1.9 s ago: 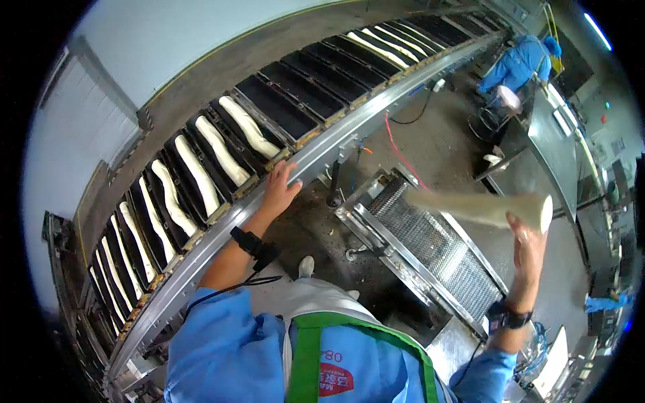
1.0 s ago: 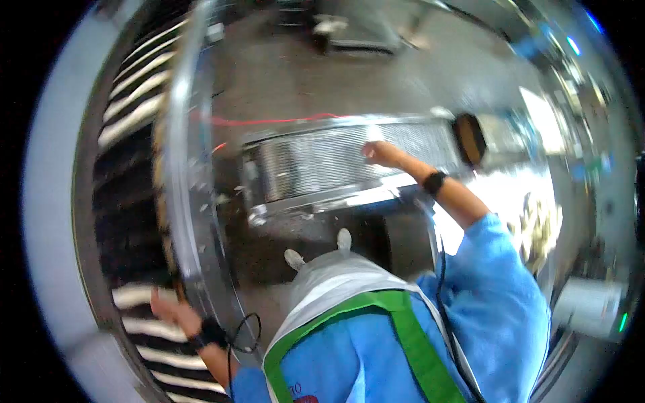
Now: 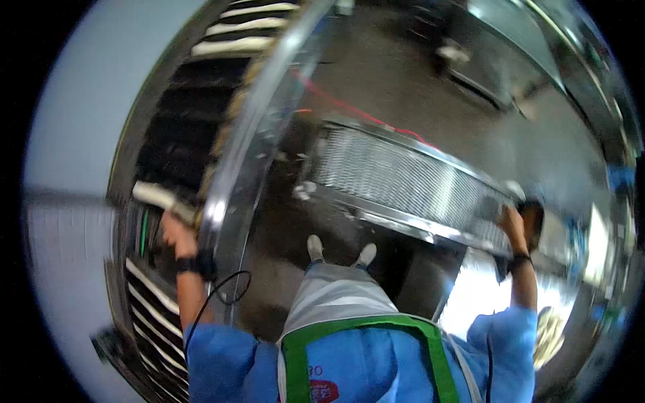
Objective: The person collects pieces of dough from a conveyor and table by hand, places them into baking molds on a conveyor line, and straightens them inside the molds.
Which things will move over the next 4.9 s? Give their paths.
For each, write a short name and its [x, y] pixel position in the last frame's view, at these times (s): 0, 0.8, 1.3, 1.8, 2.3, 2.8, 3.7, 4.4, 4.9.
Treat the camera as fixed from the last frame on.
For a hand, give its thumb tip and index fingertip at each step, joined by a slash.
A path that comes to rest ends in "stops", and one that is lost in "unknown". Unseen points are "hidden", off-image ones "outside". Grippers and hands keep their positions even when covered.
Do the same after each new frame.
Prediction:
long dough roll: [163, 199] [142, 263] stops
long dough roll: [440, 217] [130, 179] [154, 197] [153, 219] stops
long dough roll: hidden hidden hidden hidden hidden [248, 148] [128, 207] [145, 210] [160, 212]
left hand: [171, 211]/[172, 209] [176, 210]/[167, 212] [185, 195]/[182, 187] [171, 222]/[175, 220] [188, 233]/[190, 235] [187, 239]/[188, 243] [184, 227]/[185, 231] [198, 158]/[190, 155] [303, 138]/[295, 129]
right hand: [502, 215]/[505, 204] [175, 165]/[173, 140] [384, 195]/[382, 180] [509, 237]/[513, 226] [520, 218]/[522, 208] [483, 116]/[484, 25] [195, 216]/[194, 217] [463, 137]/[461, 122] [525, 172]/[527, 161]

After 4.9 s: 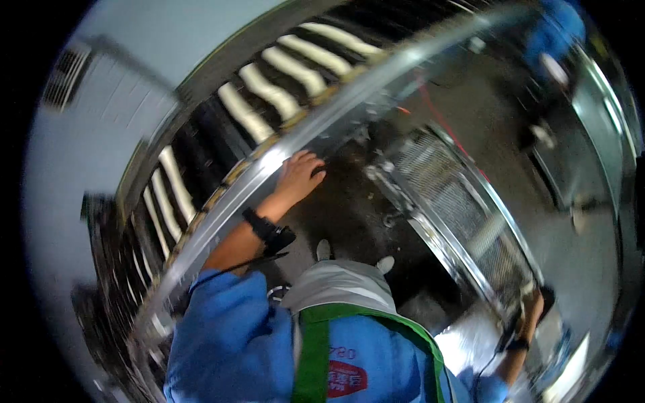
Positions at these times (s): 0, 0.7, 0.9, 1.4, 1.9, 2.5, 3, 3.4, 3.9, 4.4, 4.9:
long dough roll: [177, 184] [161, 178] [163, 174] [155, 225] [155, 225] [155, 225] [155, 225] hidden hidden hidden hidden
long dough roll: [527, 291] [236, 116] [199, 167] [199, 167] [199, 167] [199, 167] [199, 167] hidden hidden hidden hidden
long dough roll: hidden hidden hidden hidden hidden [571, 234] [406, 3] [308, 62] [327, 58] [376, 26] [376, 26]
left hand: [319, 174]/[317, 162] [181, 184]/[180, 181] [175, 181]/[176, 178] [198, 165]/[199, 167] [288, 97]/[286, 95] [308, 122]/[305, 118] [311, 105]/[302, 94] [327, 76]/[313, 82] [341, 70]/[325, 75] [381, 43]/[365, 46] [393, 41]/[383, 37]
right hand: [525, 295]/[535, 285] [198, 153]/[178, 137] [199, 207]/[180, 194] [436, 161]/[434, 147] [549, 235]/[556, 228] [574, 222]/[579, 211] [457, 4]/outside [386, 75]/[383, 67] [469, 113]/[467, 110] [539, 179]/[542, 175] [566, 224]/[570, 216]

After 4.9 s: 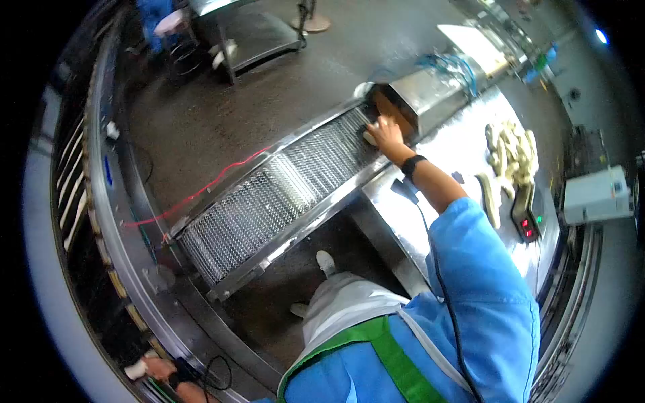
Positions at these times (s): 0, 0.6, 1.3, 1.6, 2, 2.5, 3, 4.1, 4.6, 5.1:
long dough roll: [370, 136] [135, 237] [127, 346] stops
left hand: [150, 356]/[148, 363] [146, 354]/[144, 357] [150, 355]/[145, 357] [143, 347]/[142, 348] [139, 349]/[142, 356] [147, 359]/[146, 363] [155, 372]/[154, 374] [165, 383]/[163, 386] [178, 396]/[175, 399] outside
right hand: [379, 139]/[368, 126] [127, 181]/[132, 140] [179, 270]/[177, 264] [324, 176]/[320, 158] [380, 148]/[373, 130] [365, 120]/[357, 109] [45, 262]/[37, 220] [384, 141]/[376, 130] [378, 133]/[375, 128] [331, 99]/[325, 82]

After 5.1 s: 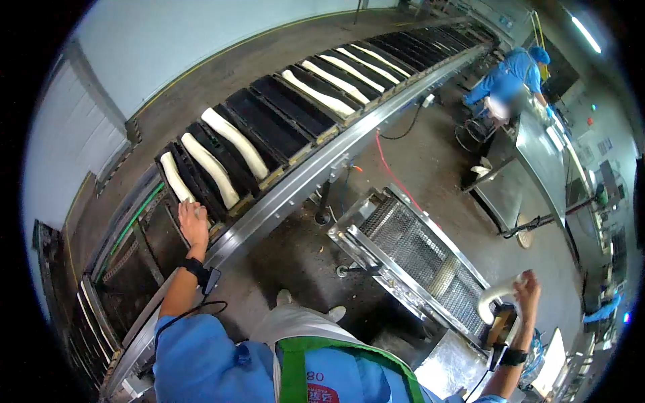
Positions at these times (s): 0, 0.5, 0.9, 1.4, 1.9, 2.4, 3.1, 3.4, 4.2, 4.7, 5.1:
long dough roll: [237, 142] [237, 142] [189, 170] [182, 221] [182, 221] [182, 221] [182, 221] [182, 221] hidden hidden hidden
long dough roll: [494, 295] [269, 117] [212, 173] [212, 173] [212, 173] [212, 173] [144, 225] [142, 229] hidden hidden hidden
long dough roll: hidden hidden hidden hidden hidden hidden [214, 166] [170, 207] hidden hidden hidden
curved dough roll: outside outside outside outside outside outside outside outside outside outside [502, 401]
left hand: [200, 209]/[192, 202] [178, 234]/[174, 228] [205, 213]/[205, 205] [181, 212]/[175, 208] [185, 208]/[178, 202] [209, 219]/[200, 206] [167, 241]/[158, 226] [163, 249]/[159, 231] [355, 220]/[361, 211] [455, 295]/[459, 289] [462, 301]/[466, 296]
right hand: [516, 285]/[522, 277] [331, 150]/[327, 131] [379, 241]/[376, 230] [456, 324]/[460, 320] [486, 325]/[488, 321] [496, 315]/[501, 307] [216, 247]/[198, 211] [209, 294]/[199, 272] [433, 344]/[439, 338] [477, 395]/[490, 390] [498, 395]/[502, 393]

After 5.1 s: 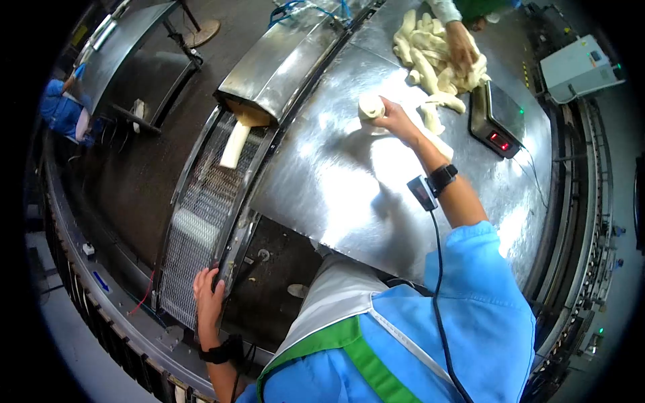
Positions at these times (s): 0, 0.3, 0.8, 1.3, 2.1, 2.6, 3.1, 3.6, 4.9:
curved dough roll: [383, 113] [409, 69] [426, 35] [427, 41] hidden hidden hidden hidden hidden
long dough roll: [235, 144] [235, 144] [235, 144] [213, 161] [197, 209] [129, 309] [128, 340] stops
long dough roll: hidden hidden hidden hidden hidden hidden hidden [128, 241] [112, 371]
left hand: [221, 284]/[215, 272] [217, 261]/[211, 248] [213, 258]/[207, 244] [206, 225]/[192, 208] [206, 339]/[196, 335] outside [218, 401]/[222, 402] [196, 382]/[200, 381] [140, 346]/[147, 340]
right hand: [368, 120]/[366, 106] [434, 38]/[431, 30] [475, 41]/[472, 45] [358, 108]/[356, 108] [203, 197]/[189, 193] [126, 368]/[128, 363] [175, 381]/[173, 379] [160, 345]/[158, 345] [92, 335]/[87, 328]

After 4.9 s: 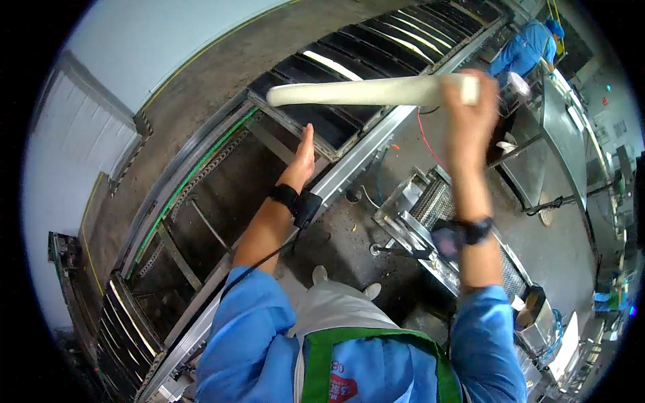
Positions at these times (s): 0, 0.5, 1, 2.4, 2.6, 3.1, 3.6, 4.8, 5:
long dough roll: [373, 93] [295, 132] [240, 141] [248, 133] stops
long dough roll: [518, 302] [518, 302] [518, 302] [437, 112] [306, 104] [307, 121] stops
long dough roll: hidden hidden hidden hidden [521, 299] [521, 299] [541, 276] [415, 94] [415, 94]
left hand: [309, 125]/[305, 131] [280, 122]/[255, 120] [243, 142]/[235, 139] [299, 160]/[294, 153] [296, 158]/[291, 152] [267, 151]/[264, 145] [294, 162]/[292, 160] [299, 143]/[292, 136] [341, 120]/[340, 110]
right hand: [448, 88]/[462, 81] [355, 135]/[360, 129] [282, 174]/[277, 160] [527, 119]/[527, 107] [364, 132]/[370, 116] [484, 274]/[491, 261] [538, 271]/[544, 262] [513, 275]/[518, 266] [528, 294]/[535, 282]

